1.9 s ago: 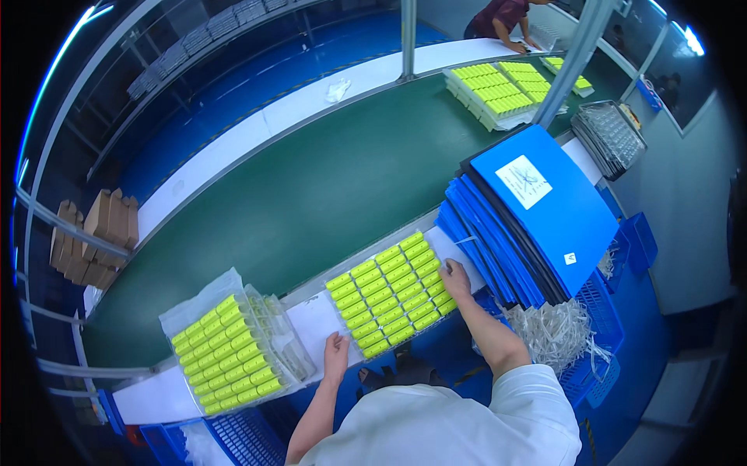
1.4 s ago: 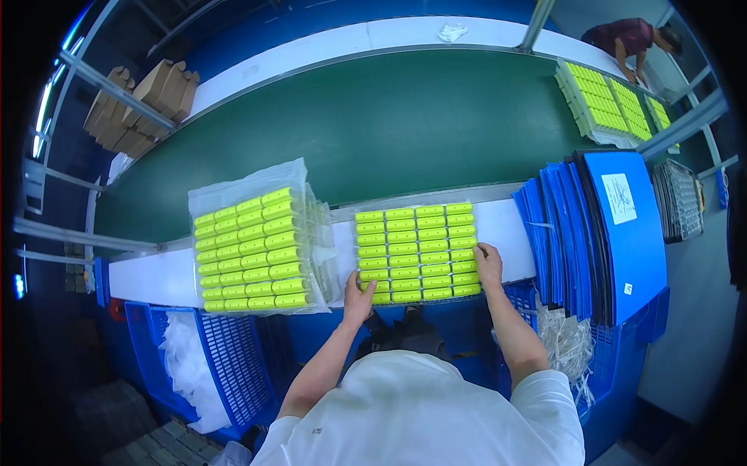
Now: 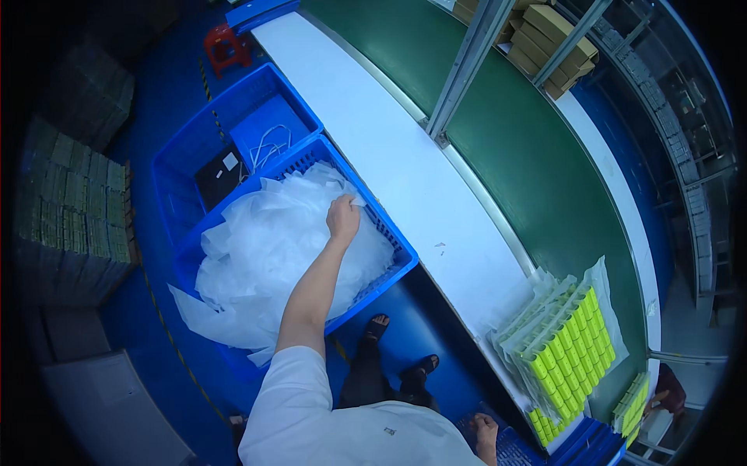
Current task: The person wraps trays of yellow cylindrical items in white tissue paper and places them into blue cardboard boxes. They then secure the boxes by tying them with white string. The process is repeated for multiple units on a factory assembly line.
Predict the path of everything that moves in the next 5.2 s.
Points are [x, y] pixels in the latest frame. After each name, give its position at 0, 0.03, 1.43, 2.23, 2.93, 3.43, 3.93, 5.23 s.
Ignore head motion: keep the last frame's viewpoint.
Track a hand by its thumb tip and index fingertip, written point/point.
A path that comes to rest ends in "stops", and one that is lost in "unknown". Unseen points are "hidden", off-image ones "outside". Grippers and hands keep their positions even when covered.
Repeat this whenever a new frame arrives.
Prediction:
white tissue sheet: [341, 197] [341, 196] [260, 153] [398, 185] [469, 258] [503, 280] [522, 303] [508, 247]
left hand: [353, 205]/[349, 201] [351, 200]/[349, 197] [136, 211]/[150, 185] [259, 227]/[235, 198] [522, 308]/[519, 302] [586, 344]/[580, 338] [601, 325]/[607, 303] [542, 447]/[554, 439]
right hand: [478, 417]/[476, 415] [477, 417]/[475, 416] [221, 264]/[235, 206] [445, 231]/[449, 210] [539, 341]/[542, 327] [588, 372]/[586, 365] [567, 392]/[564, 385] [549, 442]/[547, 442]

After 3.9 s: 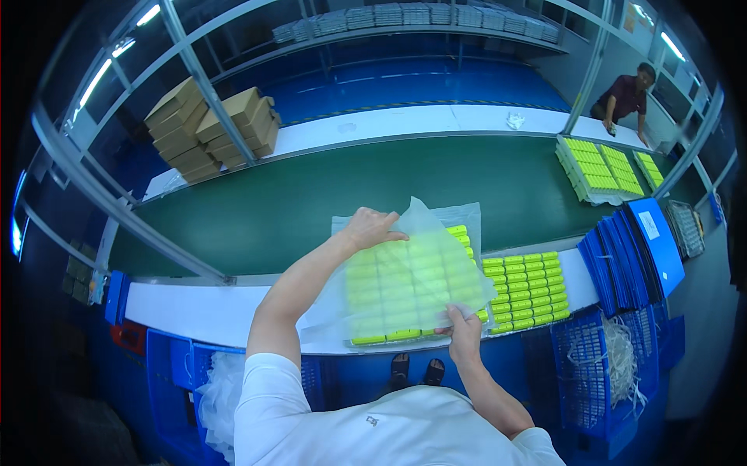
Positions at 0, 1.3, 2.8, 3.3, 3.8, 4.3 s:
clear tray of yellow items: [524, 290] [524, 290] [424, 265] [415, 278] [413, 275] [420, 250]
stack of tissue-layered trays of yellow items: [412, 285] [412, 285] [412, 285] [412, 285] [406, 297] [422, 271]
white tissue sheet: [403, 277] [343, 268] [343, 268] [343, 268] hidden hidden
left hand: [405, 240]/[391, 221] [500, 359]/[505, 340] [342, 300]/[343, 297] [339, 311]/[343, 310] [356, 311]/[372, 309] [337, 275]/[348, 277]
right hand: [450, 307]/[444, 305] [571, 305]/[573, 305] [512, 267]/[507, 263] [497, 289]/[496, 284] [465, 330]/[457, 328] [480, 306]/[463, 309]

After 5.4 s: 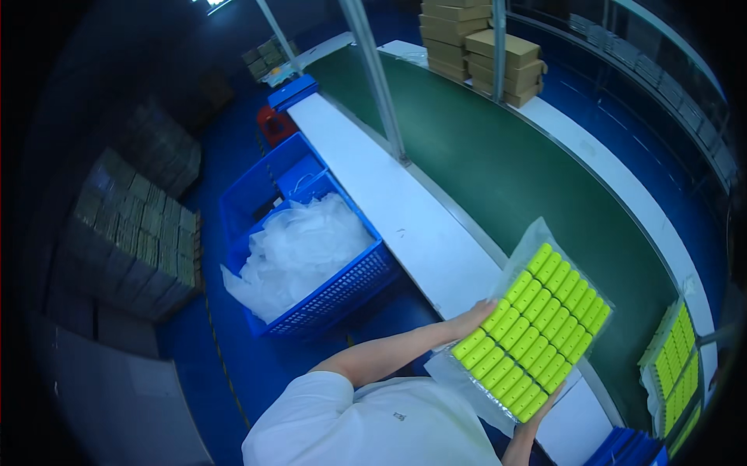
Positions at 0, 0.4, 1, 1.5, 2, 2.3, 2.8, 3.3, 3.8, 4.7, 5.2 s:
white tissue sheet: hidden hidden [314, 221] [360, 198] [488, 282] [521, 321] [541, 334] [542, 345] [542, 345] [542, 345] hidden
blue board with white label: hidden hidden hidden hidden hidden hidden hidden hidden hidden [628, 461] [548, 356]
left hand: [497, 299]/[506, 301] [424, 269]/[415, 245] [307, 206]/[311, 207] [320, 163]/[334, 167] [490, 245]/[506, 225] [516, 278]/[533, 248] [530, 302]/[548, 272] [519, 340]/[546, 307] [596, 369]/[625, 341] [625, 441]/[636, 422] [503, 327]/[507, 294]
right hand: [565, 379]/[552, 361] [487, 371]/[486, 373] [335, 247]/[354, 219] [388, 219]/[388, 219] [504, 338]/[534, 334] [555, 331]/[585, 320] [575, 348]/[591, 342] [596, 424]/[614, 422] unknown

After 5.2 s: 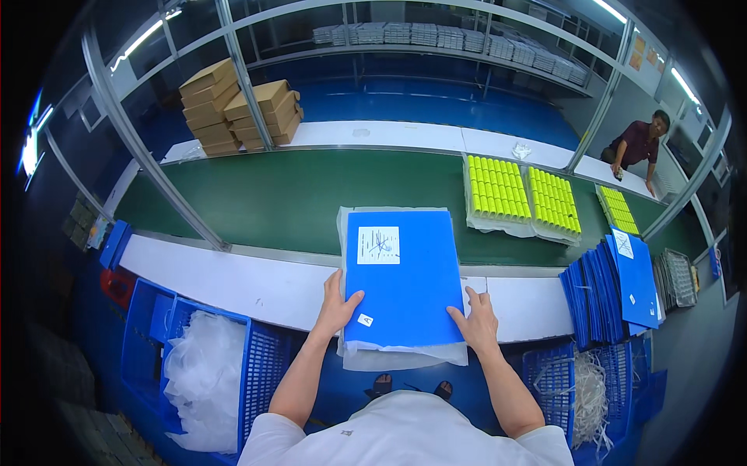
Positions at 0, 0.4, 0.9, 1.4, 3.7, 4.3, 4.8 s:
long white string: hidden hidden hidden [558, 362] [612, 386] [583, 329] [409, 261]
left hand: [358, 292]/[342, 270] [355, 294]/[347, 274] [337, 324]/[340, 325] [383, 401]/[374, 398] [691, 185]/[694, 172] [596, 300]/[580, 285] [398, 272]/[379, 271]
right hand: [454, 309]/[471, 290] [449, 310]/[459, 294] [433, 341]/[427, 337] [551, 352]/[550, 360] unknown

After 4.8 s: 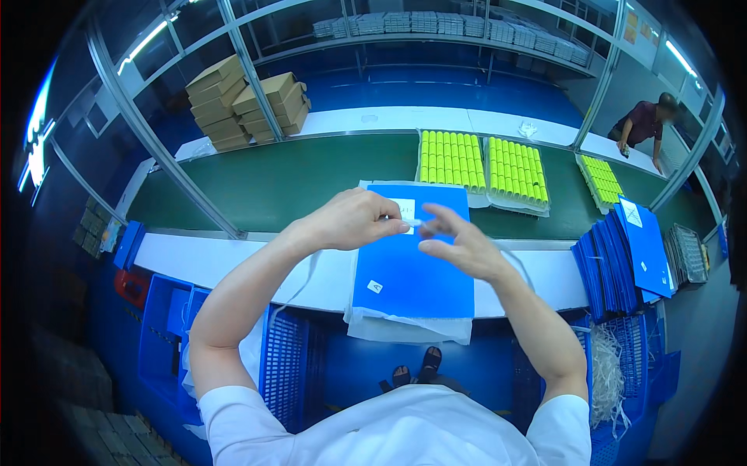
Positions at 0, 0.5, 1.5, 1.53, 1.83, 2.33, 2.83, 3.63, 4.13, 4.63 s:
stack of tissue-layered trays of yellow items: [411, 277] [411, 277] [423, 306] [428, 302] [428, 270] [443, 282] [443, 282] [443, 282] [430, 291] [441, 301]
blue board with white label: [413, 250] [413, 250] [426, 293] [428, 289] [428, 257] [442, 273] [442, 273] [442, 273] [414, 277] [430, 291]
long white string: [411, 223] [411, 253] [435, 291] [436, 287] [433, 254] [450, 265] [457, 255] [474, 258] [445, 266] [443, 283]
left hand: [400, 231]/[383, 233] [358, 244]/[356, 258] [394, 309]/[380, 323] [398, 316]/[381, 329] [417, 298]/[406, 315] [410, 281]/[404, 301] [451, 245]/[448, 244] [412, 230]/[408, 245] [425, 222]/[432, 233] [423, 283]/[431, 290]
right hand: [436, 252]/[442, 229] [464, 262]/[460, 273] [414, 337]/[411, 344] [415, 335]/[413, 341] [406, 336]/[407, 343] [442, 243]/[446, 251] [456, 245]/[455, 240] [526, 280]/[526, 288] [501, 323]/[495, 330] [461, 327]/[459, 330]

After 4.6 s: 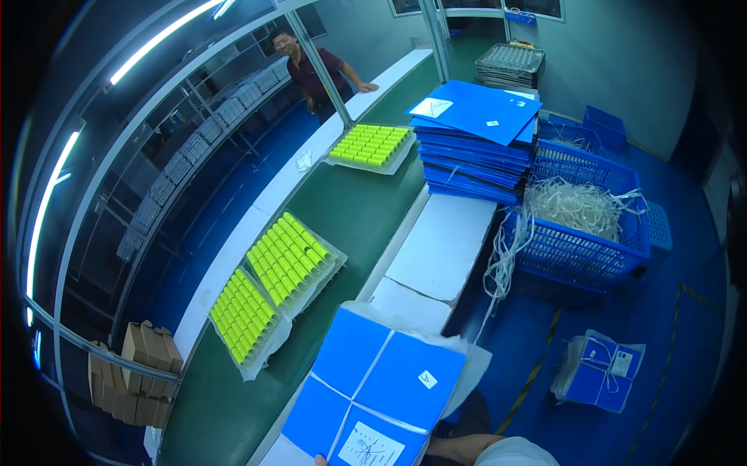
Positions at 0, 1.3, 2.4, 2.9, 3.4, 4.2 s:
stack of tissue-layered trays of yellow items: [385, 394] [376, 314] [383, 296] [378, 301] [386, 286] [406, 278]
blue board with white label: [371, 394] [360, 313] [360, 294] [355, 291] [367, 278] [390, 257]
long white string: [353, 402] [346, 296] [346, 286] [336, 288] [358, 260] [376, 249]
left hand: [327, 437]/[343, 431] [375, 377]/[391, 380] [370, 355]/[391, 363] [359, 356]/[386, 370] [371, 344]/[389, 347] [417, 310]/[438, 330]
right hand: [421, 393]/[425, 393] [536, 102]/[534, 100] [590, 88]/[588, 90] [495, 382]/[496, 380] [592, 187]/[597, 184] [433, 430]/[442, 420]

